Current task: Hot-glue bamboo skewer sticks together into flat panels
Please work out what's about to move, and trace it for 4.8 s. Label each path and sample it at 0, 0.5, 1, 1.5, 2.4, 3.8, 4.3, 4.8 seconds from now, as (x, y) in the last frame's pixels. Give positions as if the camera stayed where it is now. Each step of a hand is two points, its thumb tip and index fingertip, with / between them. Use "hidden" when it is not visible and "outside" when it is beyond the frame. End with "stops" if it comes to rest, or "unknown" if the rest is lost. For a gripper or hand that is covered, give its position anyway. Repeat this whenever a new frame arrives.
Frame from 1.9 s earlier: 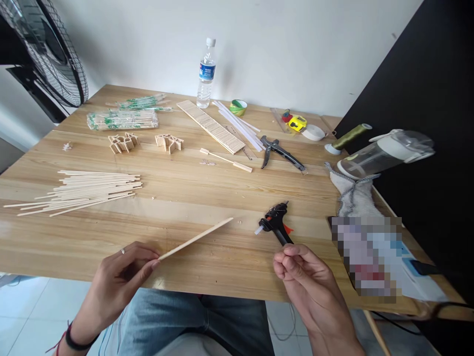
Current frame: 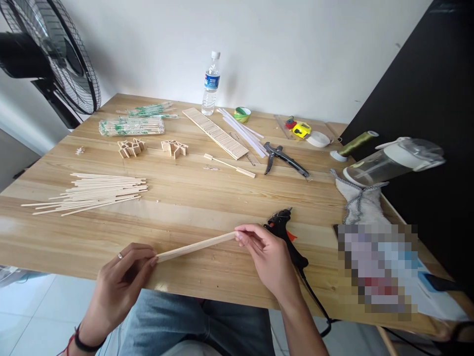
narrow glued bamboo skewer panel: (196, 246) (195, 252) (194, 253) (194, 253) (196, 253) (196, 254) (196, 253) (208, 258)
left hand: (151, 259)/(155, 259) (145, 254)/(152, 257) (144, 256)/(151, 260) (144, 257)/(153, 260) (146, 256)/(154, 259) (147, 255)/(154, 257) (149, 249)/(153, 255) (163, 246)/(163, 247)
right hand: (237, 231)/(234, 232) (240, 247)/(236, 252) (239, 247)/(238, 255) (238, 250)/(237, 256) (234, 249)/(230, 247) (218, 253)/(216, 256) (218, 246)/(215, 254) (237, 249)/(231, 245)

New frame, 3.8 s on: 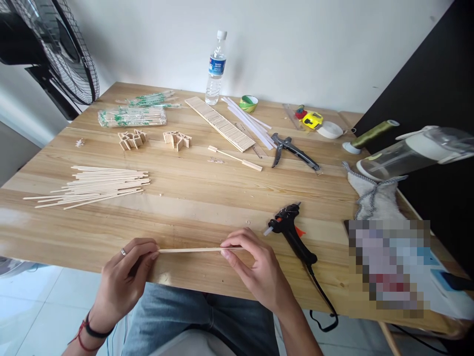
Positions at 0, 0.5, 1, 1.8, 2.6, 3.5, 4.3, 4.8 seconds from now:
narrow glued bamboo skewer panel: (201, 249) (201, 248) (214, 254) (222, 248) (218, 271) (226, 199) (227, 199) (210, 219)
left hand: (150, 250)/(158, 251) (153, 244)/(157, 250) (167, 241)/(167, 241) (180, 262)/(182, 246) (198, 268)/(194, 265) (222, 208)/(207, 223) (224, 209)/(211, 229) (210, 196)/(212, 186)
right hand: (224, 248)/(222, 252) (223, 241)/(221, 250) (244, 245)/(237, 240) (253, 248)/(239, 238) (240, 256)/(222, 272) (216, 185)/(209, 205) (228, 179)/(207, 203) (213, 188)/(214, 199)

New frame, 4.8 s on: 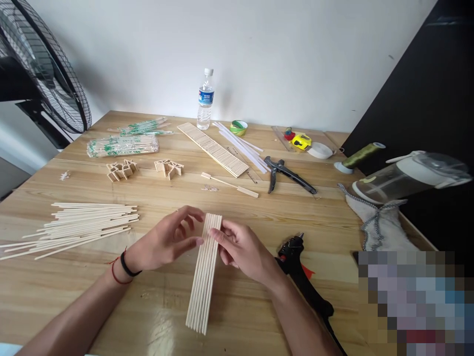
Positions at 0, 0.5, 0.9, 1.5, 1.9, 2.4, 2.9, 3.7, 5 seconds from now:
narrow glued bamboo skewer panel: (205, 269) (198, 278) stops
left hand: (205, 237)/(207, 223) (200, 267)/(207, 224) (200, 267)/(202, 230) (202, 262)/(201, 229) (200, 236)/(203, 228) (204, 229)/(207, 223) (194, 231)/(207, 227) (193, 221)/(196, 228) outside
right hand: (208, 227)/(210, 237) (213, 255)/(206, 239) (212, 257)/(203, 229) (215, 233)/(213, 237) (213, 228)/(221, 238) (223, 213)/(206, 224) (227, 213)/(203, 230) (255, 204)/(214, 194) (215, 226)/(206, 234)

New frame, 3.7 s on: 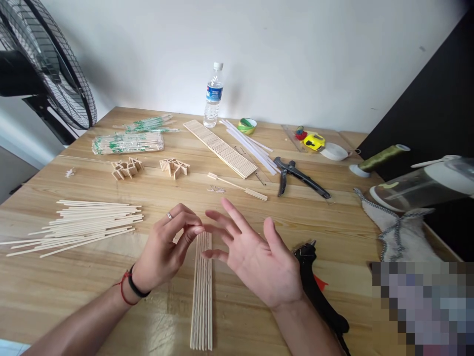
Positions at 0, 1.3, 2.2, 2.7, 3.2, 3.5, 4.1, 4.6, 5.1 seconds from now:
single bamboo skewer: hidden hidden (119, 255) (222, 308) (218, 278) (216, 285) (213, 285) stops
left hand: (200, 226)/(202, 233) outside (94, 277)/(93, 283) (200, 343)/(201, 339) (205, 337)/(216, 298) (205, 337)/(217, 302) (205, 335)/(217, 302) (198, 340)/(216, 311) (199, 339)/(216, 315)
right hand: (267, 210)/(222, 198) (223, 232)/(213, 238) (224, 232)/(215, 234) (230, 286)/(221, 306) (215, 261)/(214, 239) (213, 272)/(213, 246) (228, 355)/(209, 293) (219, 337)/(213, 285) (218, 336)/(210, 285)

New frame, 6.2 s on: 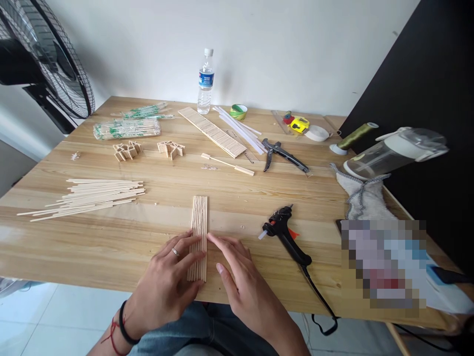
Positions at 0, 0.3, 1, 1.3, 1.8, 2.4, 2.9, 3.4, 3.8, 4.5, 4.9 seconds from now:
black hot glue gun: (284, 230) (284, 230) (284, 231) (285, 245) (256, 289) (250, 291) (251, 290) (251, 286) (251, 280) (249, 266) (247, 259)
left hand: (197, 277)/(209, 257) (196, 277)/(210, 257) (199, 277)/(208, 264) (197, 277)/(204, 269) stops
right hand: (223, 262)/(205, 236) (231, 260)/(217, 236) (288, 241)/(292, 224) (282, 260)/(272, 261) (242, 290)/(238, 277) (236, 294)/(230, 286) (235, 291)/(233, 293) (233, 285)/(232, 287) (233, 280)/(230, 275) (229, 265)/(224, 267) (228, 259)/(224, 263)

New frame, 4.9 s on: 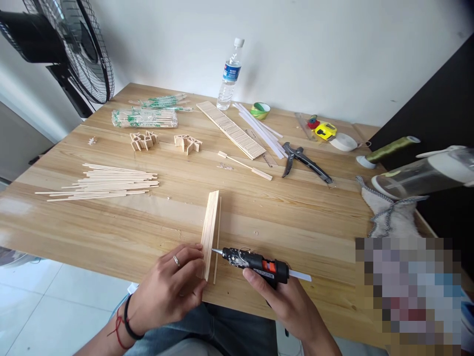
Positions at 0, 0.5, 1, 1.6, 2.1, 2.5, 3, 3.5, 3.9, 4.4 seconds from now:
black hot glue gun: (262, 267) (261, 257) (261, 247) (261, 236) (260, 229) (259, 222) (259, 224) (259, 222) (259, 221) (258, 215)
right hand: (242, 264)/(235, 266) (243, 254)/(237, 261) (243, 245)/(243, 257) (244, 235)/(250, 250) (243, 227)/(252, 242) (244, 221)/(254, 237) (247, 225)/(251, 239) (246, 222)/(246, 236) (245, 221)/(242, 232) (244, 214)/(251, 230)

